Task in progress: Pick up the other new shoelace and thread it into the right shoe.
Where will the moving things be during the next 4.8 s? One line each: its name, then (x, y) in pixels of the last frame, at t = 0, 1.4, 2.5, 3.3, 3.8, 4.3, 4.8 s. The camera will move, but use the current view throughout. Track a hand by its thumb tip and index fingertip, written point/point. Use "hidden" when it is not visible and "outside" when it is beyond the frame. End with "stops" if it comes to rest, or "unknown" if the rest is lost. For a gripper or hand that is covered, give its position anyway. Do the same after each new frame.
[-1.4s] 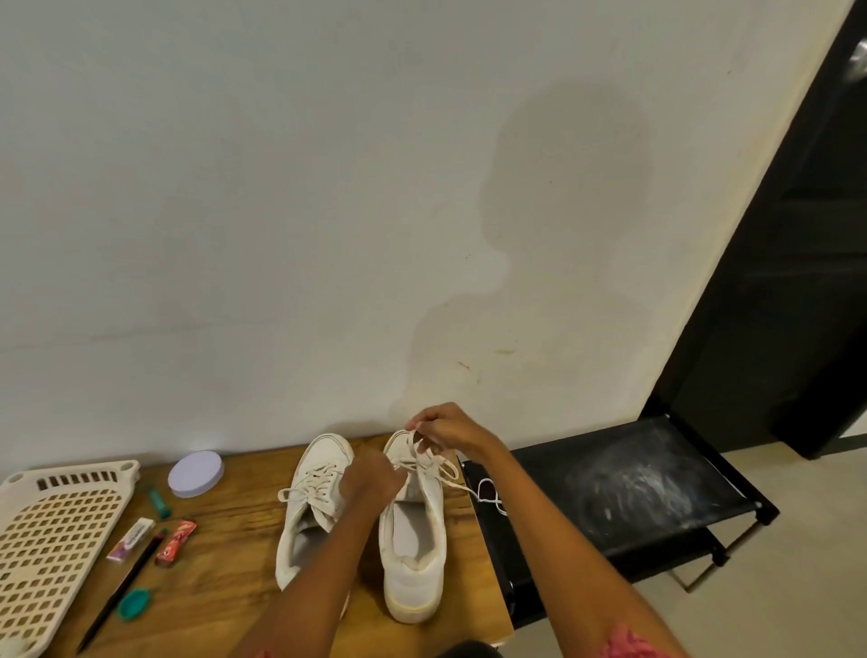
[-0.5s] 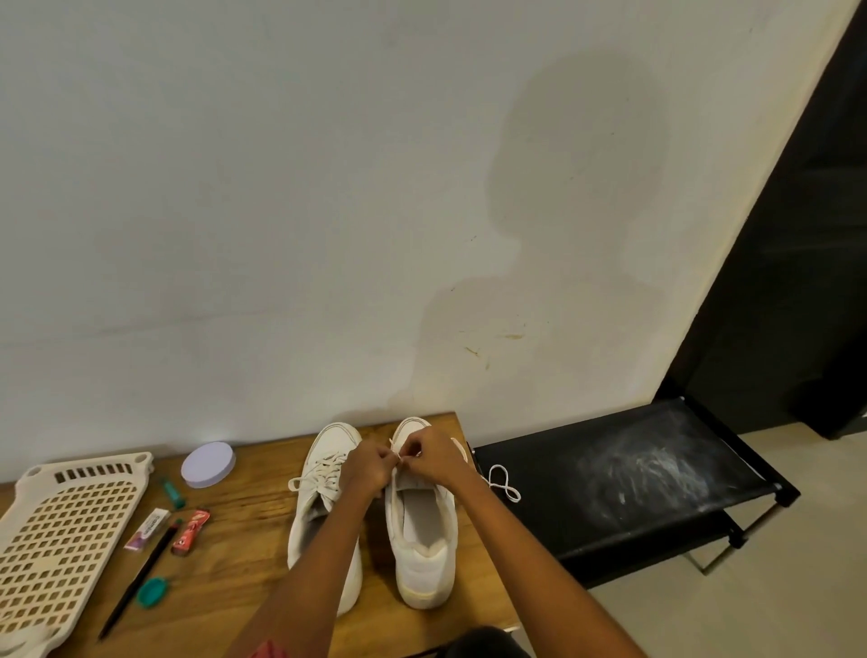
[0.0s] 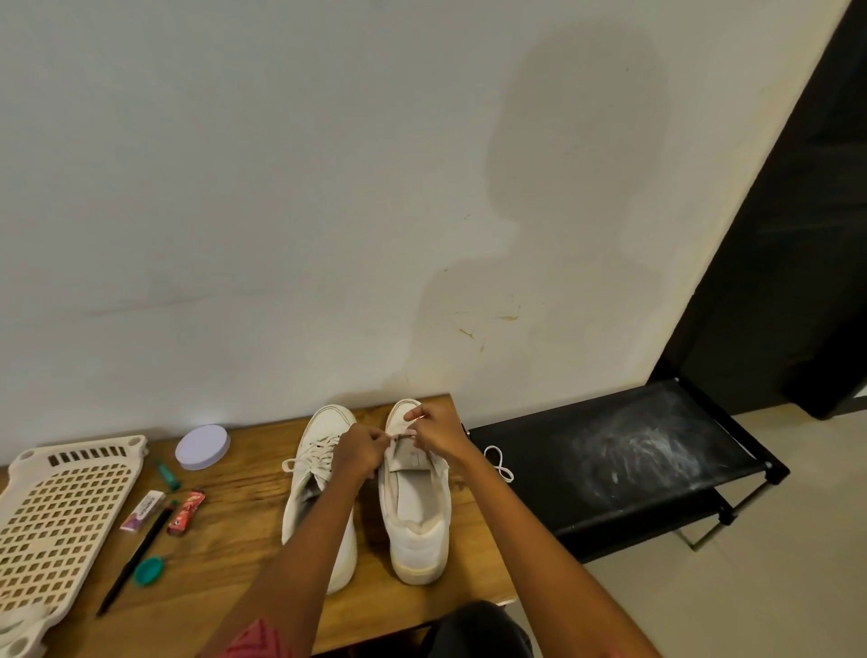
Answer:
white shoelace: (402, 434) (450, 445) (368, 441) (416, 435) (413, 436) (402, 439) (426, 441)
left hand: (386, 434)/(392, 448) (382, 429)/(391, 443) (103, 401)/(97, 407) (388, 434)/(388, 439) (388, 441)/(387, 453) (349, 433)/(345, 421) (408, 439)/(402, 437)
right hand: (417, 429)/(404, 427) (399, 441)/(396, 438) (398, 445)/(405, 455) (398, 437)/(405, 445) (397, 441)/(404, 449) (398, 448)/(404, 454) (473, 447)/(468, 444)

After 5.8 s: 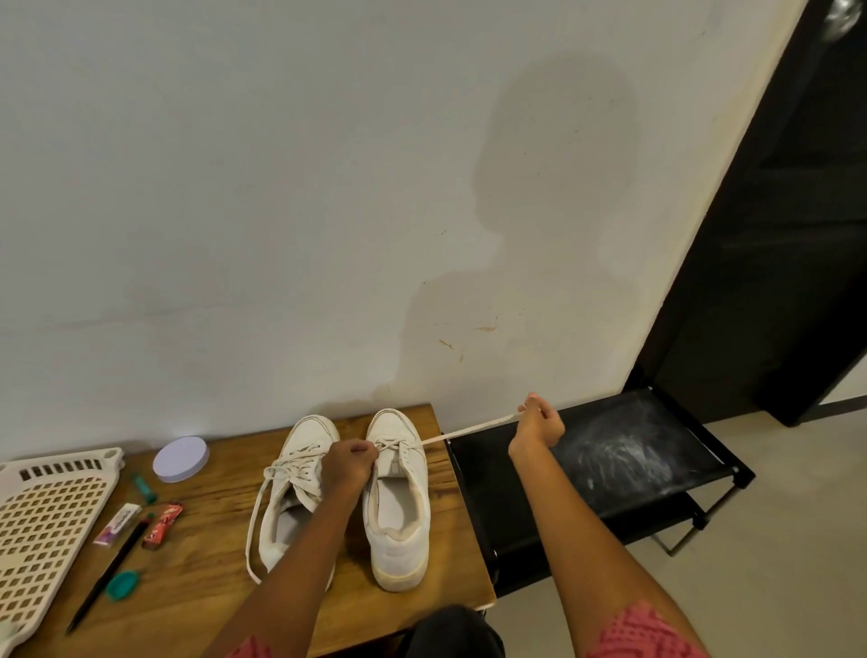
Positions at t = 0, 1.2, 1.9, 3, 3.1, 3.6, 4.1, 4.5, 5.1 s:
white shoelace: (400, 446) (389, 444) (387, 456) (388, 445) (390, 441) (375, 451) (368, 453) (370, 453) (368, 443)
left hand: (371, 447)/(373, 446) (350, 413)/(339, 394) (360, 423)/(365, 432) (393, 461)/(375, 455) (390, 450)/(377, 453) (369, 454)/(371, 448) (369, 452)/(368, 449) (371, 451)/(368, 449) (337, 442)/(344, 441)
right hand: (530, 400)/(529, 401) (426, 400)/(415, 400) (440, 400)/(423, 379) (407, 427)/(408, 431) (403, 431)/(399, 430) (389, 449)/(384, 446) (376, 453)/(376, 446) (382, 442)/(382, 439) (367, 453)/(377, 457)

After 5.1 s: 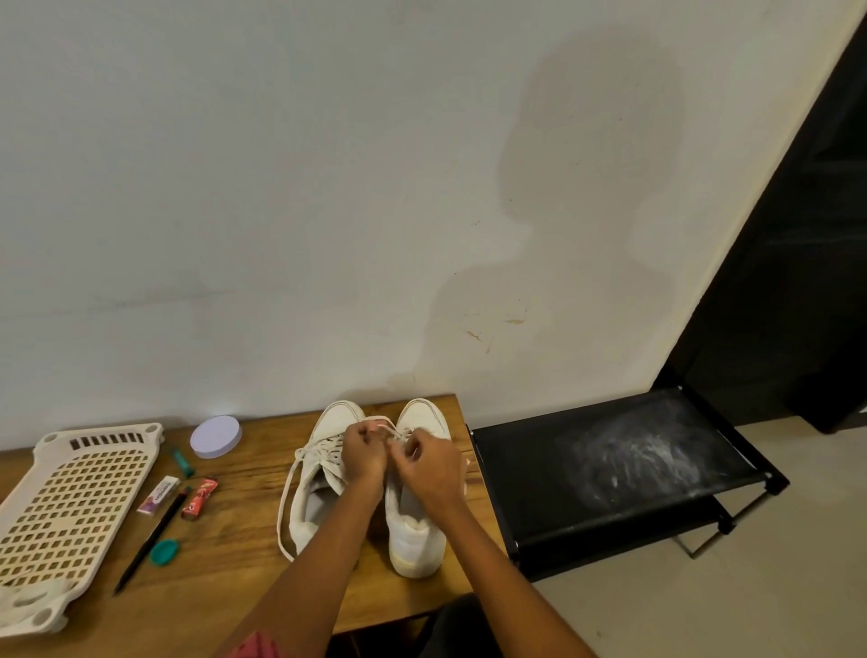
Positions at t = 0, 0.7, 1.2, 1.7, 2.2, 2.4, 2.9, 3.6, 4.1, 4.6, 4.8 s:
white shoelace: (394, 430) (390, 437) (403, 437) (396, 436) (404, 435) (404, 434) (398, 437) (393, 439) (422, 447) (426, 441) (436, 444)
left hand: (365, 428)/(371, 427) (324, 434)/(324, 421) (386, 455)/(393, 459) (320, 438)/(319, 434) (377, 432)/(371, 436) (373, 430)/(375, 434) (305, 370)/(293, 355) (355, 324)/(359, 322) (425, 443)/(418, 441) (425, 433)/(415, 441) (420, 433)/(421, 431)
right hand: (395, 440)/(403, 445) (392, 454)/(400, 453) (396, 451)/(404, 447) (395, 453)/(403, 453) (422, 445)/(432, 439) (421, 446)/(429, 435) (421, 447)/(430, 434) (420, 448)/(427, 438) (435, 444)/(432, 444) (441, 444)/(433, 441) (443, 443)/(434, 442)

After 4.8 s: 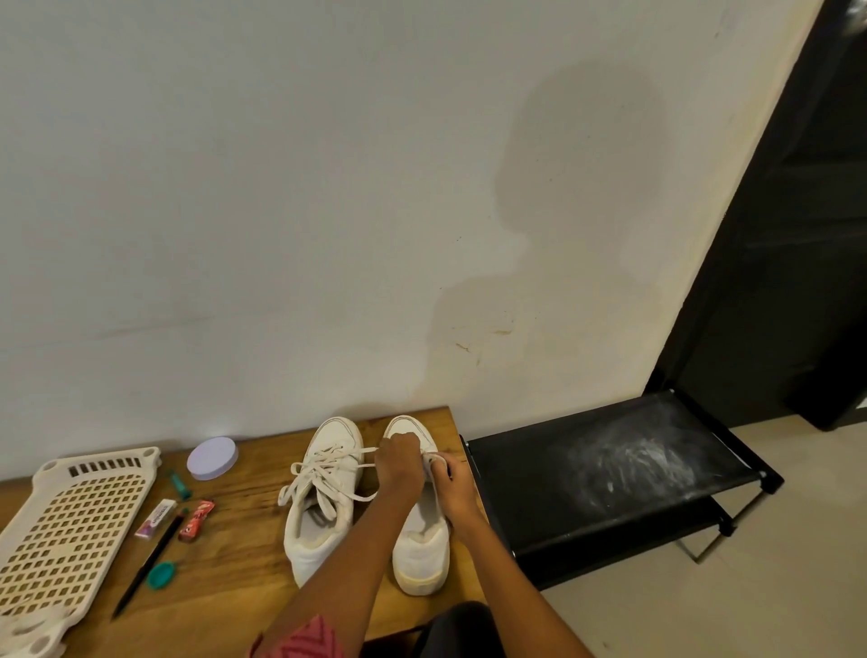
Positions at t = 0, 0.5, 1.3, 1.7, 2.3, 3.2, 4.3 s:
white shoelace: (428, 456) (422, 454) (420, 454) (420, 455) (416, 454) (429, 455) (449, 466)
left hand: (412, 446)/(414, 444) (412, 452)/(409, 449) (411, 456)/(410, 449) (406, 456)/(408, 454) (408, 455)/(408, 452) (426, 450)/(417, 449) (424, 462)/(411, 445)
right hand: (434, 455)/(426, 454) (439, 456)/(428, 454) (439, 456)/(428, 454) (439, 457)/(427, 454) (423, 450)/(418, 456) (430, 450)/(433, 452) (468, 463)/(473, 458)

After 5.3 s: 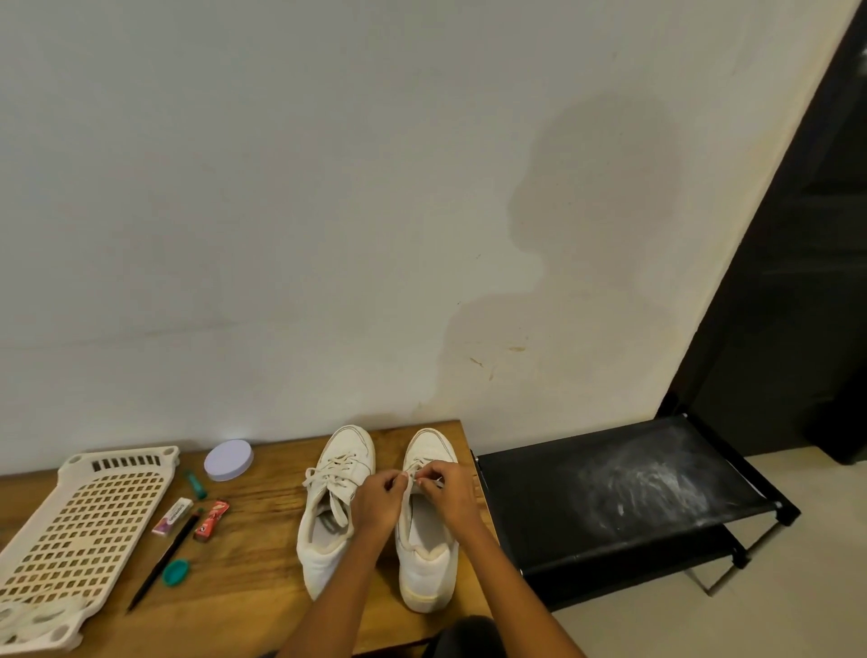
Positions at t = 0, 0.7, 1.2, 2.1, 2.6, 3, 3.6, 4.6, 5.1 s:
white shoelace: (416, 469) (411, 471) (409, 473) (416, 474) (411, 472) (416, 470) (418, 466) (446, 467) (365, 504)
left hand: (400, 470)/(402, 469) (405, 464)/(412, 477) (323, 444)/(330, 443) (400, 476)/(406, 481) (350, 467)/(346, 453) (380, 448)/(372, 431) (374, 428)/(378, 431) (434, 477)/(452, 482) (456, 475)/(443, 467)
right hand: (418, 477)/(416, 475) (415, 468)/(415, 462) (402, 483)/(411, 489) (406, 487)/(414, 491) (416, 483)/(424, 495) (438, 460)/(447, 457) (440, 474)/(450, 465) (457, 473)/(453, 475) (456, 471)/(452, 472)

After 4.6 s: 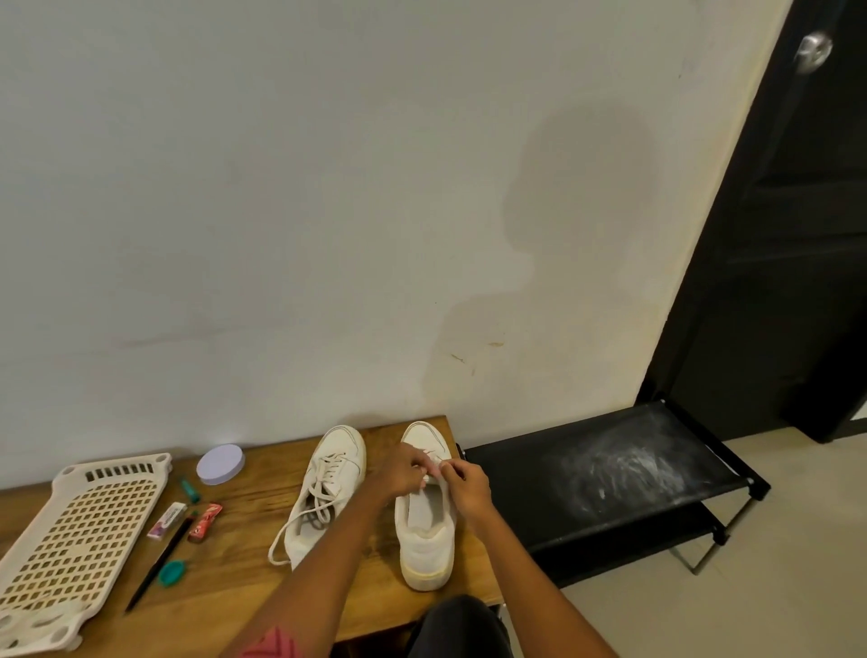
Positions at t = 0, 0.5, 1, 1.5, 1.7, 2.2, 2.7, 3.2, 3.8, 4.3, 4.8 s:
white shoelace: (429, 459) (353, 498) (431, 459) (426, 459) (426, 459) (433, 460) (438, 463) (438, 467) (439, 464) (453, 456) (444, 466)
left hand: (418, 468)/(436, 472) (440, 466)/(428, 459) (421, 452)/(420, 452) (413, 451)/(411, 453) (418, 454)/(414, 454) (426, 458)/(421, 462) (434, 458)/(431, 450) (431, 458)/(428, 452) (435, 459)/(431, 454) (446, 453)/(433, 445) (443, 463)/(423, 461)
right hand: (442, 464)/(438, 467) (441, 463)/(437, 464) (444, 465)/(438, 468) (446, 465)/(439, 467) (446, 465)/(439, 466) (447, 465)/(439, 467) (446, 464)/(438, 465) (446, 464)/(439, 463) (441, 462)/(437, 464) (494, 446)/(485, 446) (448, 462)/(450, 475)

